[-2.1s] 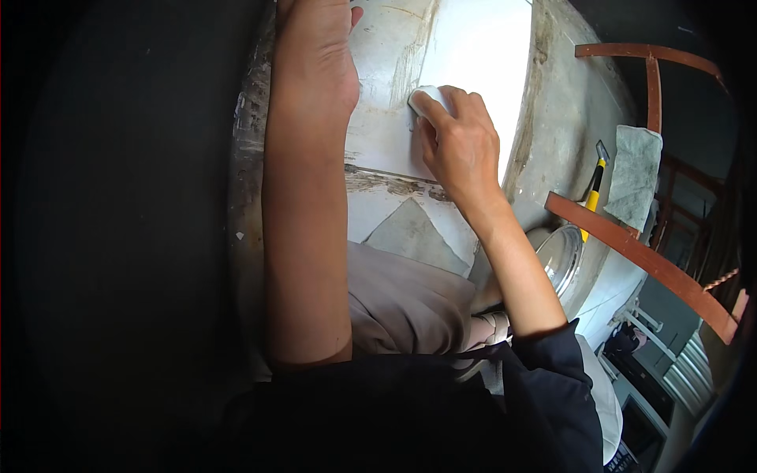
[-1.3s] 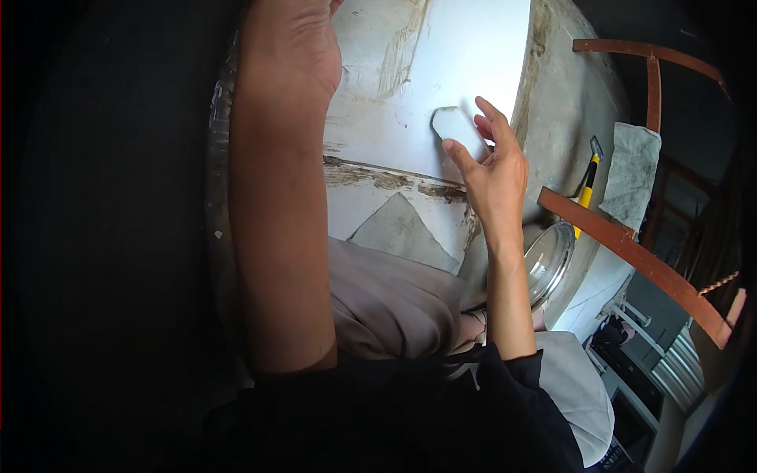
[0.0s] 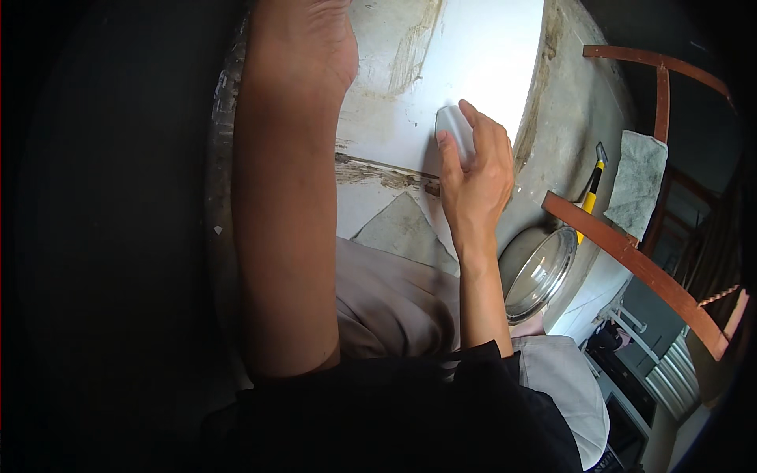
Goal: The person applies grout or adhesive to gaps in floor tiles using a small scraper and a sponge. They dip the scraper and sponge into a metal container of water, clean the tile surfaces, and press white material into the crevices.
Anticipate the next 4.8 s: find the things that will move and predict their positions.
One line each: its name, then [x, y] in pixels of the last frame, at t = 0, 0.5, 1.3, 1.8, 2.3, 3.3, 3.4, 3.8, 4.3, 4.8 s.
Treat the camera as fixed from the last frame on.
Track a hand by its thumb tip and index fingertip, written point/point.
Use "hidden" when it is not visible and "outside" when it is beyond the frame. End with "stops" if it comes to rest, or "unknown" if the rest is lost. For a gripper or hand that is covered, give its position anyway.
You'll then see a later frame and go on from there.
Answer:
white melamine sponge block: [454, 132] [440, 119] [449, 112] [439, 141] [446, 118] [447, 113] [448, 109] [445, 121] [448, 136] [461, 83]
right hand: [446, 138]/[462, 116] [440, 129]/[448, 111] [448, 115]/[454, 97] [441, 146]/[446, 129] [447, 131]/[452, 111] [452, 128]/[450, 111] [453, 121]/[451, 104] [451, 133]/[450, 117] [452, 150]/[453, 133] [467, 92]/[467, 77]

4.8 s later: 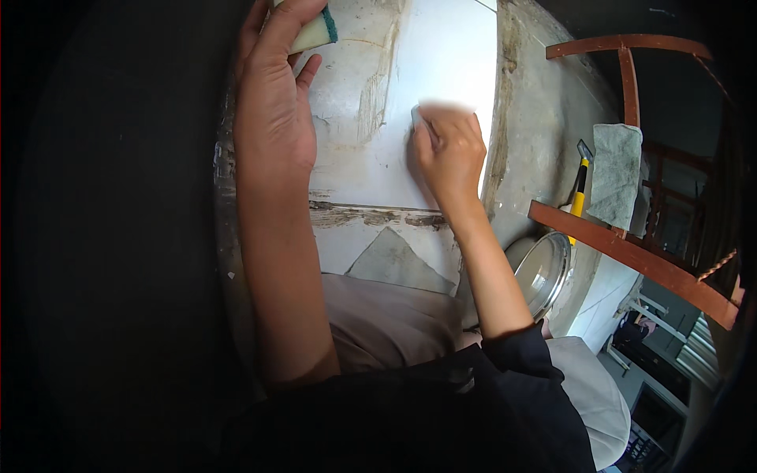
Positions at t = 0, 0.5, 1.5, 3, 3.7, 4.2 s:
white melamine sponge block: [420, 121] [421, 68] [416, 10] outside outside outside
yellow and green sponge: [310, 26] [310, 10] [315, 14] [307, 25] [305, 26] [309, 20]
left hand: outside outside/[302, 2] outside [326, 4]/[277, 13] [327, 5]/[275, 17] [322, 6]/[301, 0]
right hand: [427, 127]/[424, 114] [427, 73]/[425, 63] [419, 19]/[418, 10] outside outside outside

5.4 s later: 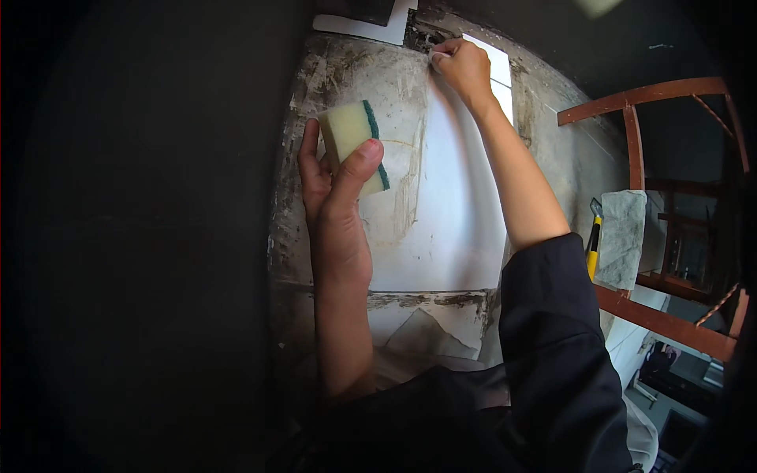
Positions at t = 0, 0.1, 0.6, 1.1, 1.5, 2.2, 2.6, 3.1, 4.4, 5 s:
white melamine sponge block: [435, 58] [426, 95] [433, 90] [436, 83] [435, 83] [440, 67] [448, 83] [456, 114] [448, 235] [483, 167]
yellow and green sponge: [354, 147] [340, 151] [341, 151] [337, 153] [342, 152] [356, 147] [355, 150] [359, 151] [346, 148] [350, 145]
left hand: [373, 149]/[320, 127] [361, 149]/[311, 131] [351, 147]/[329, 124] [349, 152]/[325, 126] [361, 150]/[312, 130] [378, 145]/[324, 126] [376, 151]/[325, 129] [371, 150]/[337, 128] [364, 149]/[322, 129] [366, 147]/[328, 125]
right hand: [437, 63]/[435, 59] [431, 94]/[428, 88] [435, 87]/[431, 82] [438, 82]/[435, 76] [439, 79]/[436, 75] [444, 66]/[440, 62] [450, 90]/[449, 86] [456, 127]/[454, 118] [452, 246]/[453, 231] [481, 180]/[481, 171]

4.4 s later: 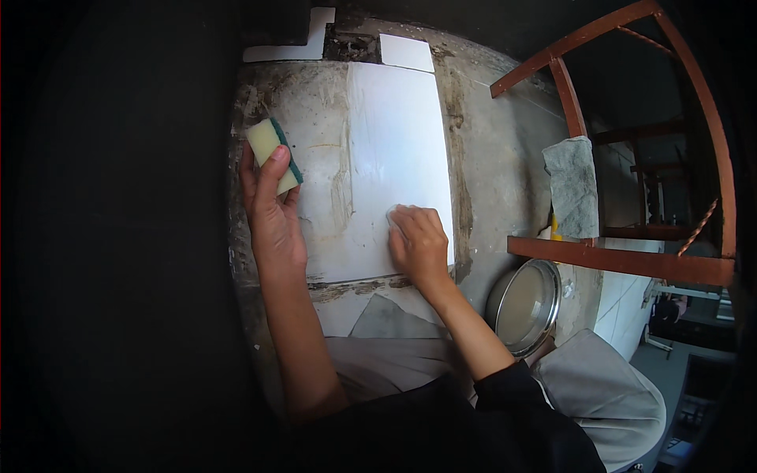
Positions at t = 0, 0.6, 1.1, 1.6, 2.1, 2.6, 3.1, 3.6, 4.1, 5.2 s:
white melamine sponge block: [393, 220] [418, 150] [436, 199] [439, 194] [427, 179] [413, 156] [395, 244] [384, 254] [385, 250] [388, 244]
right hand: [399, 230]/[396, 215] [419, 164]/[417, 155] [438, 210]/[437, 197] [436, 206]/[437, 195] [427, 191]/[428, 178] [414, 160]/[415, 152] [401, 250]/[399, 234] [388, 255]/[385, 240] [389, 254]/[388, 239] [391, 247]/[390, 234]

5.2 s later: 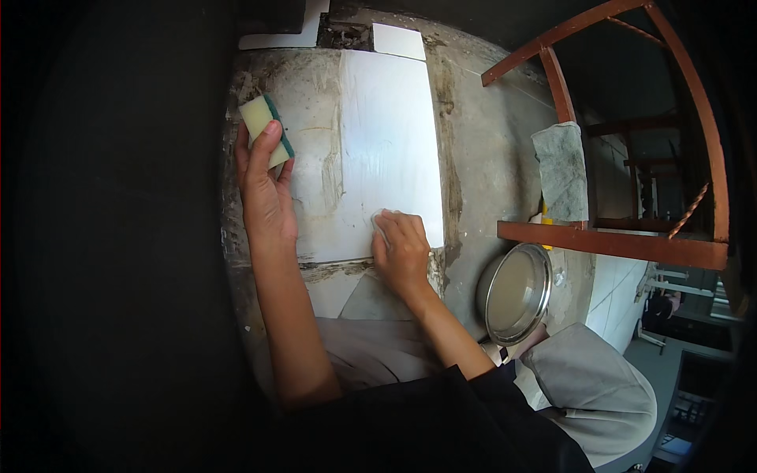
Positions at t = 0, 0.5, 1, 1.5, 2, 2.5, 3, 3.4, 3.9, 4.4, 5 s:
white melamine sponge block: [378, 225] [398, 229] [406, 208] [408, 209] [423, 202] [416, 231] [407, 240] [401, 146] [396, 152] [398, 190] [451, 248]
right hand: [382, 228]/[380, 215] [400, 232]/[400, 218] [410, 213]/[410, 202] [411, 216]/[412, 203] [424, 210]/[425, 197] [417, 241]/[417, 226] [406, 251]/[405, 236] [402, 156]/[403, 146] [394, 165]/[395, 153] [404, 196]/[404, 184] [472, 243]/[452, 228]

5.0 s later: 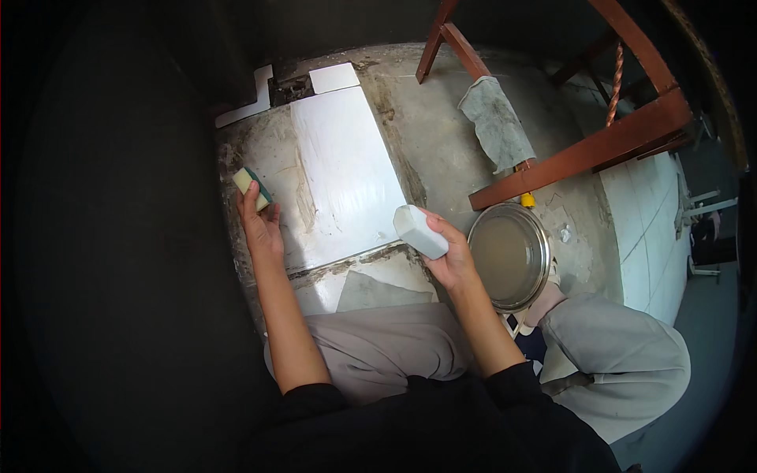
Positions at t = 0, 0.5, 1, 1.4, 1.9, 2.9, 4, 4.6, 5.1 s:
white melamine sponge block: [420, 232] [487, 265] [578, 209] [547, 197] [546, 203] stops
yellow and green sponge: [252, 189] [270, 205] [282, 231] [277, 235] [272, 235] [272, 232] [266, 227] [261, 226] [255, 201]
small crumpled white wad: [565, 234] [565, 234] [565, 234] [565, 234] [565, 234] [569, 226] [525, 237] [501, 244] [471, 222]
left hand: [250, 188]/[243, 185] [279, 204]/[252, 198] [288, 236]/[258, 218] [284, 239]/[257, 225] [280, 236]/[253, 223] [279, 233]/[256, 220] [274, 229]/[250, 215] [269, 226]/[247, 214] [257, 197]/[251, 191]
right hand: [427, 220]/[411, 213] [484, 246]/[449, 232] [563, 206]/[564, 194] [522, 200]/[539, 184] [520, 208]/[541, 189] [567, 227]/[567, 220] [522, 236]/[518, 233] [498, 243]/[494, 242] [462, 226]/[457, 215]

